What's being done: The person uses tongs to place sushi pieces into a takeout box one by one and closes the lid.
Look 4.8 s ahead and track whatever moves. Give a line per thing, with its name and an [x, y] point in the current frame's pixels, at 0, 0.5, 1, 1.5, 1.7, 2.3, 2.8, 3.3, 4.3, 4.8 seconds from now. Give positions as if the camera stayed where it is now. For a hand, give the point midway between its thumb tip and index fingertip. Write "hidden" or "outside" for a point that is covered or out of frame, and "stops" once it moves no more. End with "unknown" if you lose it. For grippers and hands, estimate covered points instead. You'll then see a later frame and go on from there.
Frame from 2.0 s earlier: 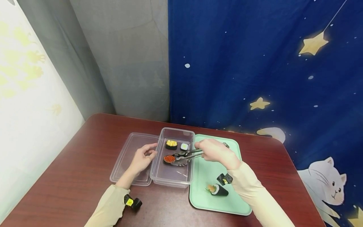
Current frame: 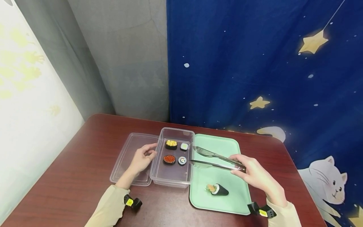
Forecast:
metal tongs: [220, 162] [235, 178] [241, 191] [243, 196] [243, 198] [244, 198] [243, 189] [236, 174] [200, 163] [196, 167]
cone-shaped sushi hand roll: [217, 190] [217, 190] [217, 190] [218, 189] [218, 189] [218, 190] [216, 181] [210, 168] [175, 164] [171, 170]
right hand: [227, 166] [243, 186] [250, 198] [251, 204] [251, 205] [251, 205] [251, 196] [243, 181] [207, 166] [200, 168]

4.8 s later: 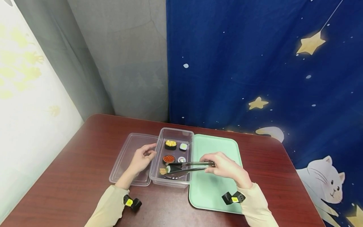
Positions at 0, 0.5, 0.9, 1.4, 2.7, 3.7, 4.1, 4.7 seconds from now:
metal tongs: [195, 166] [194, 167] [193, 166] [194, 164] [252, 161] [259, 173] [258, 175] [256, 177]
right hand: [199, 168] [196, 168] [196, 168] [201, 166] [252, 164] [259, 173] [257, 174] [255, 173]

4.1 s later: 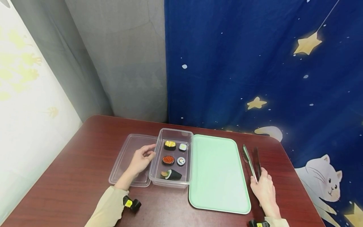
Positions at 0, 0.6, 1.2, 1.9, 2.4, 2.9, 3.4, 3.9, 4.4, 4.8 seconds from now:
clear plastic lid: [134, 160] [134, 160] [134, 160] [134, 160] [134, 160] [134, 160] [134, 160] [131, 161] [129, 162] [125, 162]
left hand: [152, 150] [152, 150] [139, 148] [117, 154] [111, 158] [109, 160] [111, 160] [105, 164] [103, 165] [98, 166]
right hand: [256, 173] [254, 172] [233, 154] [191, 142] [169, 142] [145, 151] [138, 153] [136, 159] stops

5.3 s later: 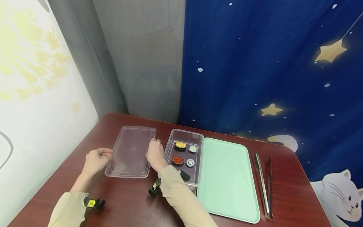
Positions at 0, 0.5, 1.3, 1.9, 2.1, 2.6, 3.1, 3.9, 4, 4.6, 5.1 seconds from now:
clear plastic lid: [133, 151] [133, 140] [135, 133] [143, 141] [149, 140] [163, 137] [178, 141] [184, 152] [184, 152] [183, 155] [182, 155]
left hand: [106, 155] [107, 147] [112, 141] [119, 138] [123, 135] [139, 132] [155, 134] [164, 144] [164, 145] [164, 146] [168, 134]
right hand: [147, 148] [152, 135] [158, 133] [161, 131] [166, 131] [181, 132] [196, 138] [201, 151] [201, 151] [200, 154] [200, 138]

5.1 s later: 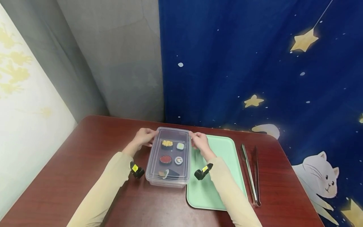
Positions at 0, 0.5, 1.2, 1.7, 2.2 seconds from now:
left hand: [153, 133] [154, 133] [144, 172] [145, 175] [146, 175]
right hand: [187, 135] [187, 135] [186, 180] stops

